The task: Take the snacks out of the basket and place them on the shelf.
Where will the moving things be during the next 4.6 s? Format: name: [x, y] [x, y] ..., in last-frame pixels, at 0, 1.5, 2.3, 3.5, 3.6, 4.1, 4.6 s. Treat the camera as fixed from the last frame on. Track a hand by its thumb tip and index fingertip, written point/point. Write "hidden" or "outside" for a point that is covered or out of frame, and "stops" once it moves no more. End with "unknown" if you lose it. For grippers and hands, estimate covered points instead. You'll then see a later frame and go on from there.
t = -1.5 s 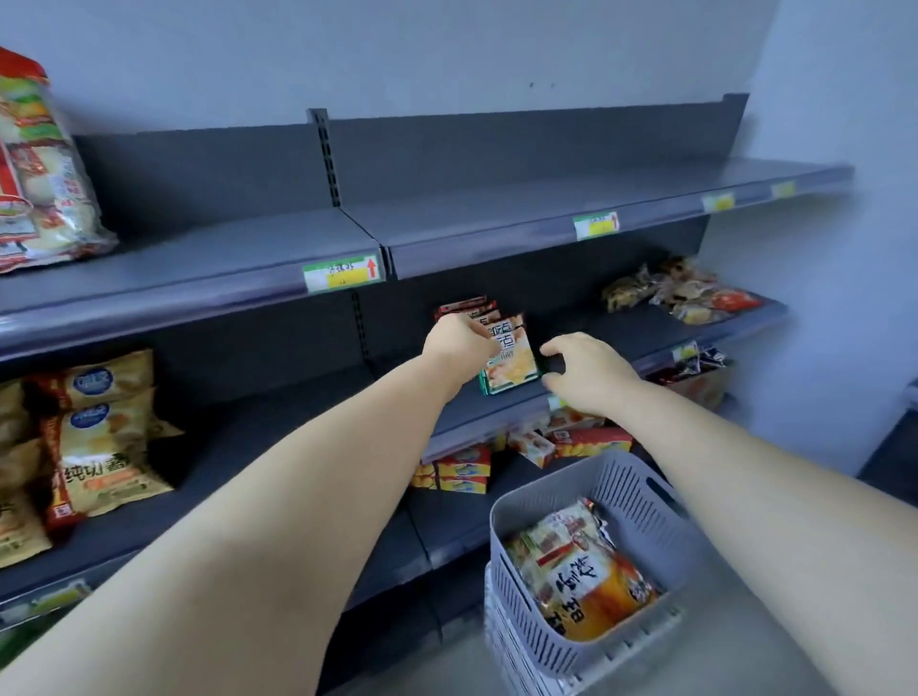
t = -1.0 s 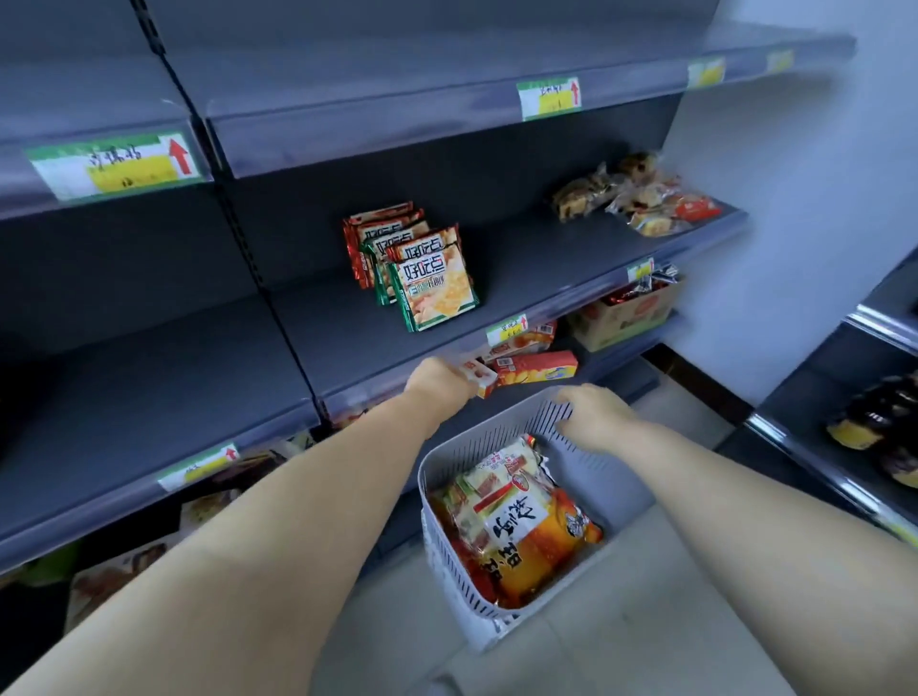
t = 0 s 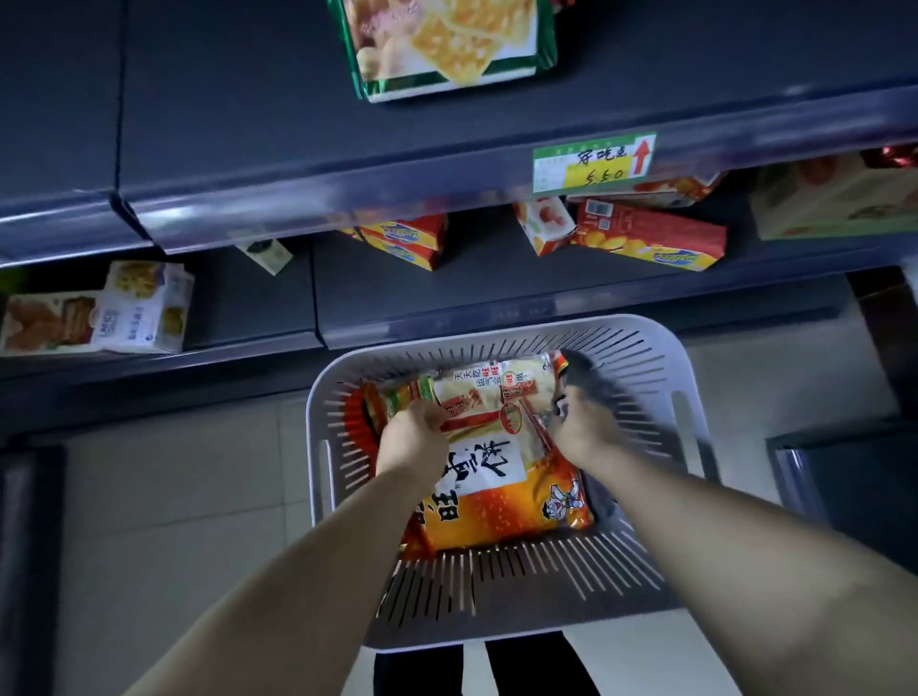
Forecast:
orange rice cracker bag: [480, 459] [524, 683] hidden hidden hidden hidden hidden
left hand: [420, 428]/[440, 410] [307, 636]/[298, 629] unknown
right hand: [557, 416]/[565, 396] [801, 613]/[775, 490] unknown

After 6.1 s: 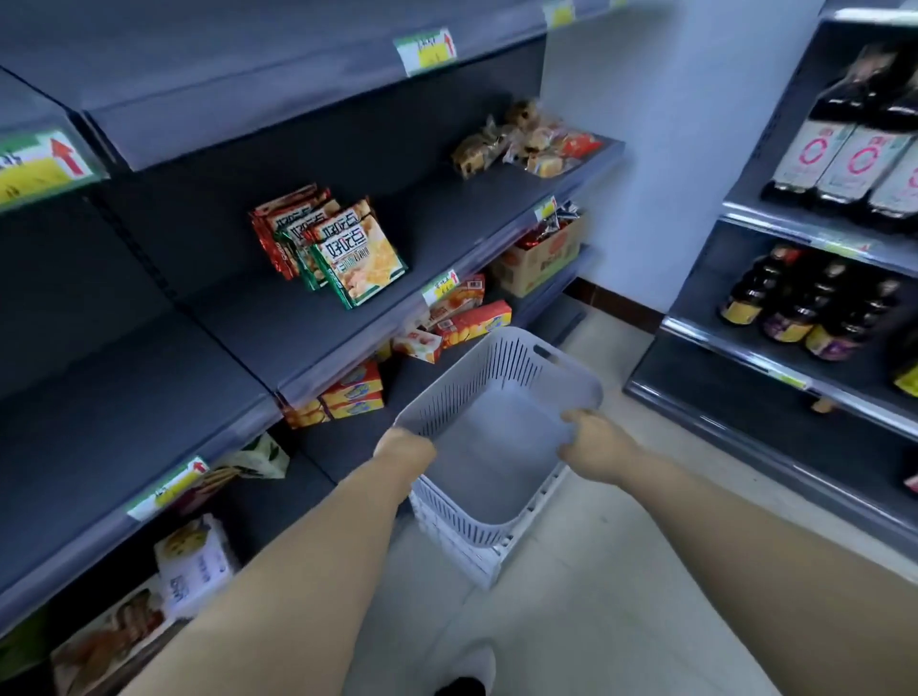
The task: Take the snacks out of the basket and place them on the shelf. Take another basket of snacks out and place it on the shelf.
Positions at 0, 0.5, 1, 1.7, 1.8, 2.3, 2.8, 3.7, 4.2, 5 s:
gray plastic basket: [496, 431] [495, 436] [546, 398] outside outside outside hidden hidden hidden hidden
left hand: [427, 452]/[414, 442] [440, 483]/[441, 489] [497, 419]/[496, 422] outside outside outside unknown
right hand: [564, 444]/[568, 426] [540, 484]/[538, 466] [624, 486]/[631, 460] outside outside unknown

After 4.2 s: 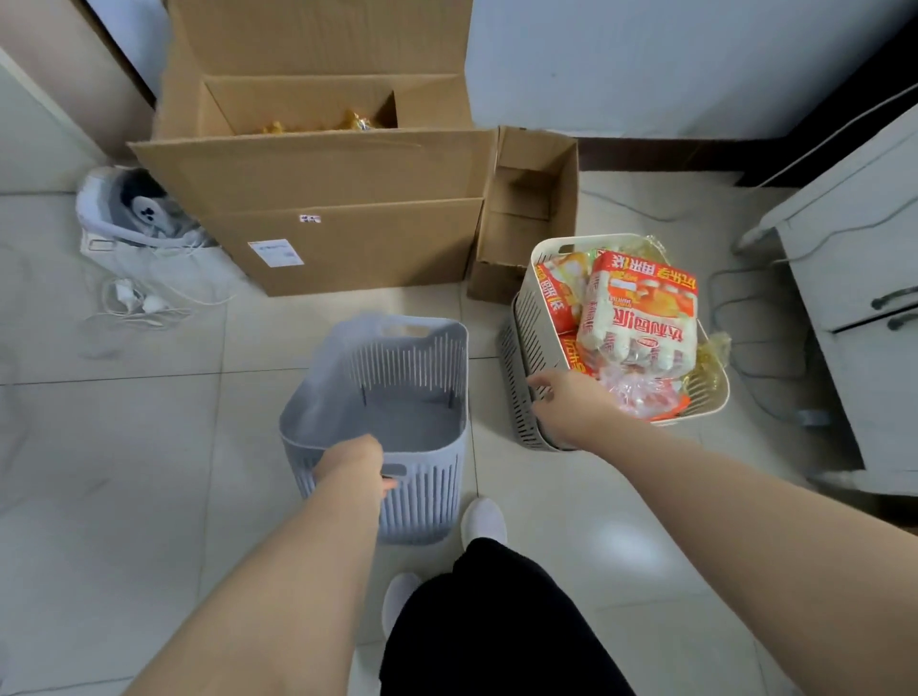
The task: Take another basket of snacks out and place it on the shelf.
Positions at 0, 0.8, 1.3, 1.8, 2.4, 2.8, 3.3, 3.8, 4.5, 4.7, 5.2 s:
gray plastic basket: [384, 419] [477, 354] [477, 354] [477, 354] [477, 354] [477, 354] [477, 354] [477, 354] hidden hidden hidden
white plastic basket: [620, 337] [620, 337] [620, 337] [609, 350] [586, 354] [613, 347] [686, 346] [825, 446] outside outside hidden
left hand: [367, 450]/[355, 454] [461, 352]/[467, 347] [605, 279]/[594, 285] [615, 232]/[593, 248] [628, 217]/[595, 250] [672, 191]/[618, 227] [783, 144]/[725, 177] outside unknown
right hand: [543, 400]/[526, 377] [643, 413]/[620, 389] [777, 421]/[753, 405] [689, 401]/[681, 418] [675, 393]/[658, 411] [704, 384]/[719, 414] [845, 428]/[841, 446] outside unknown

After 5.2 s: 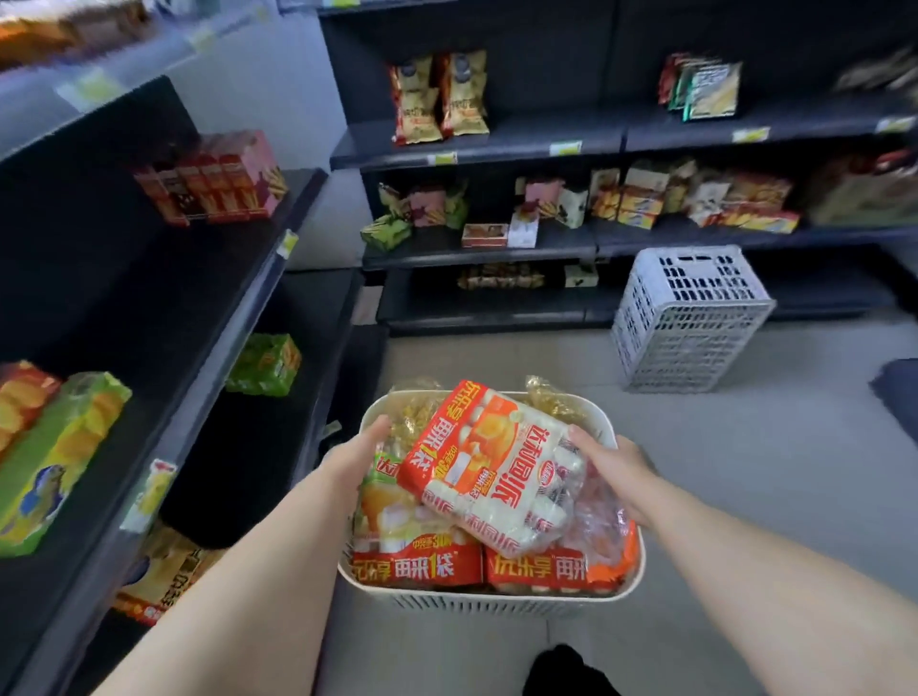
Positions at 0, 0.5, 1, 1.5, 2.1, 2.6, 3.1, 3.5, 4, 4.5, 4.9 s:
white plastic basket: [492, 502] [639, 336] [719, 237] [750, 192] [745, 205] stops
orange-topped bag of pies: [499, 471] [499, 471] [499, 471] [499, 471] [499, 471] [499, 471] [762, 175] [771, 178] [761, 180] [768, 128] [762, 92]
left hand: [391, 414]/[392, 453] [567, 267]/[551, 307] [666, 181]/[655, 212] [697, 171]/[682, 198] [690, 200]/[674, 222] [722, 177]/[692, 180] [727, 178]/[708, 170] [745, 192]/[742, 179] [747, 187]/[732, 176] [747, 136]/[717, 153] [739, 107]/[711, 112]
right hand: [566, 422]/[580, 448] [698, 292]/[704, 325] [772, 213]/[774, 242] [789, 178]/[787, 194] [773, 191]/[780, 195] [782, 180]/[783, 181] [778, 186]/[780, 183] [797, 194]/[793, 201] [775, 197]/[775, 211] [793, 123]/[792, 130] [784, 77]/[780, 95]

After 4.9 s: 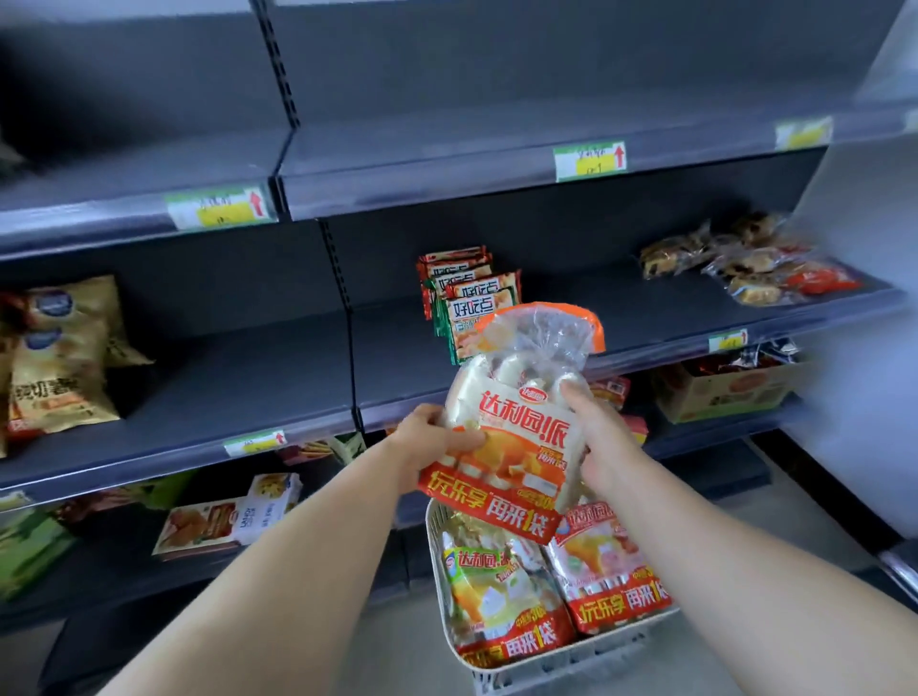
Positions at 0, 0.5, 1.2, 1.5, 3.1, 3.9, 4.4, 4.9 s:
orange-topped bag of pies: [516, 433] [556, 374] [736, 347] [764, 113] outside [616, 34] hidden hidden
left hand: [489, 442]/[455, 422] [522, 398]/[475, 355] [671, 368]/[604, 336] [694, 149]/[620, 146] [517, 41]/[520, 34] [556, 300]/[562, 292] [489, 520]/[490, 521] [465, 516]/[435, 497]
right hand: [553, 383]/[558, 394] [593, 341]/[601, 343] [774, 309]/[747, 319] [771, 148]/[770, 137] [590, 61]/[583, 53] [637, 319]/[607, 306] [641, 473]/[620, 477] [582, 493]/[563, 493]

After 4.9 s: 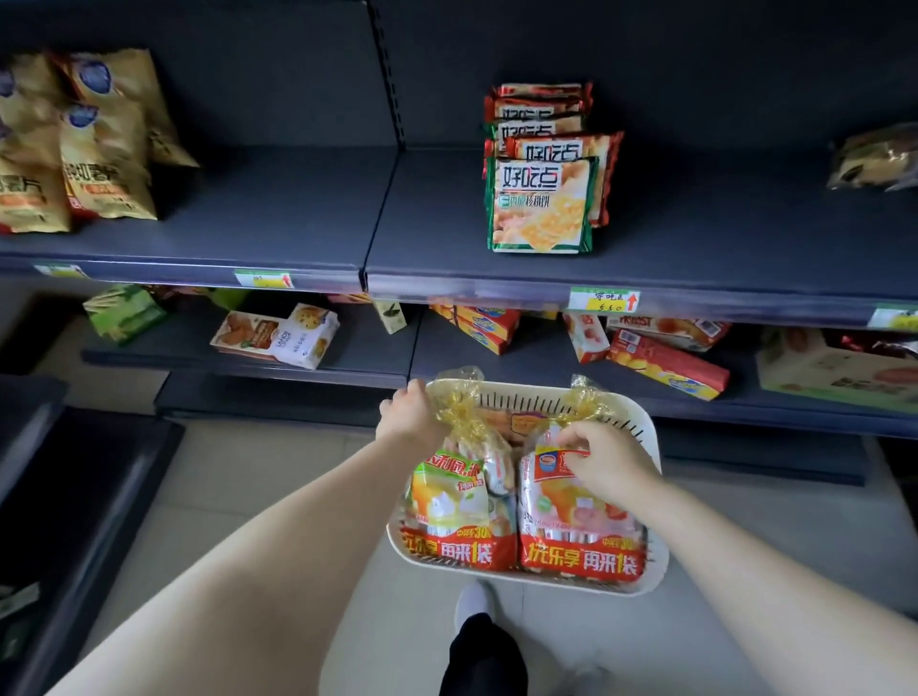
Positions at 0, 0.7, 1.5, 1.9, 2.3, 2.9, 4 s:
green-label bag of pies with gold top: [459, 492] [456, 489] [480, 435] [541, 446] [649, 446] [761, 446] [740, 474]
pink-label bag of pies with gold top: [581, 502] [581, 502] [581, 502] [581, 502] [581, 502] [594, 505] [582, 464]
left hand: [440, 422]/[419, 391] [447, 408]/[446, 420] [468, 345]/[475, 353] [545, 383]/[512, 369] [595, 390]/[583, 391] [561, 471]/[542, 469] [586, 463]/[550, 456]
right hand: [571, 449]/[550, 440] [544, 471]/[527, 457] [515, 406]/[506, 395] [603, 346]/[585, 357] [693, 435]/[652, 421] [792, 445]/[796, 455] [768, 473]/[768, 484]

